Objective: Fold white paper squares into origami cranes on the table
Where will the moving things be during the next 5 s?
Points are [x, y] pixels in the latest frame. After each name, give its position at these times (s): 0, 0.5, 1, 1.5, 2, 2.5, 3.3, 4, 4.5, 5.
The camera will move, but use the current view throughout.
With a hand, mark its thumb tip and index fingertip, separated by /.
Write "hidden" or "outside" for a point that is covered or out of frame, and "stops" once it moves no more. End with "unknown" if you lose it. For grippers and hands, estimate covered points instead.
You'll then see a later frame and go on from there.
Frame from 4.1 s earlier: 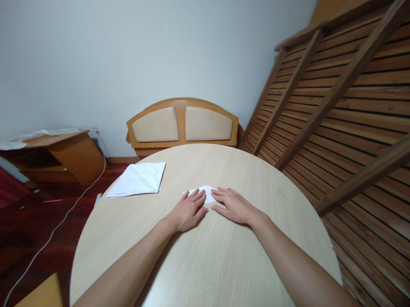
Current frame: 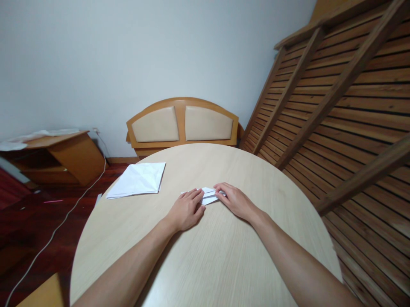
left hand: [204, 207]/[206, 193] [203, 207]/[206, 193] [203, 207]/[206, 194] [203, 207]/[207, 194] [202, 196]/[205, 198] [198, 193]/[194, 201] [207, 209]/[214, 200] [203, 203]/[206, 204] [200, 203]/[209, 201] [199, 207]/[208, 196]
right hand: [217, 192]/[215, 194] [219, 202]/[209, 195] [219, 201]/[211, 198] [220, 197]/[212, 197] [221, 193]/[214, 191] [217, 194]/[213, 191] [221, 192]/[216, 191] [214, 201]/[212, 203] [216, 198]/[210, 199] [206, 218]/[203, 194]

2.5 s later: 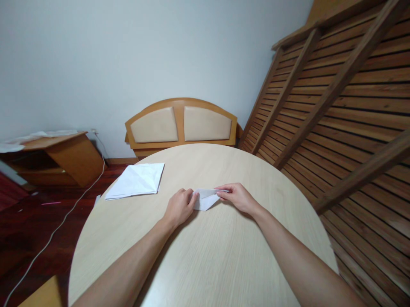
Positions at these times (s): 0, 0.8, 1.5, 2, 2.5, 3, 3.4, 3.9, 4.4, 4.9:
folded white origami paper: [206, 199] [210, 196] [207, 196] [207, 194] [206, 191] [206, 189] [207, 189] [209, 193] stops
left hand: [197, 193]/[194, 201] [206, 209]/[213, 200] [202, 203]/[205, 204] [199, 203]/[208, 201] [198, 207]/[207, 196] [199, 208]/[206, 193] [202, 210]/[208, 197] [202, 213]/[212, 202] [204, 214]/[213, 205] [206, 210]/[212, 200]
right hand: [216, 194]/[212, 191] [220, 192]/[215, 190] [213, 201]/[211, 203] [215, 198]/[209, 199] [205, 218]/[202, 194] [205, 216]/[205, 192] [212, 211]/[210, 191] [213, 198]/[210, 189] [215, 197]/[209, 185] [208, 207]/[204, 191]

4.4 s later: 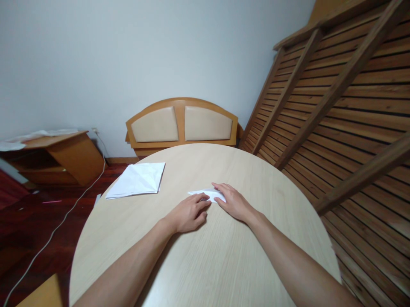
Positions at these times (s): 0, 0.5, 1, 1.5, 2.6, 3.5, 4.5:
left hand: [205, 214]/[214, 205] [207, 211]/[213, 200] [206, 209]/[208, 194] [205, 207]/[203, 189] [203, 205]/[211, 202] [203, 203]/[206, 204] [201, 201]/[201, 199]
right hand: [216, 197]/[210, 185] [209, 207]/[205, 191] [207, 212]/[207, 192] [205, 214]/[207, 192] [212, 204]/[207, 200] stops

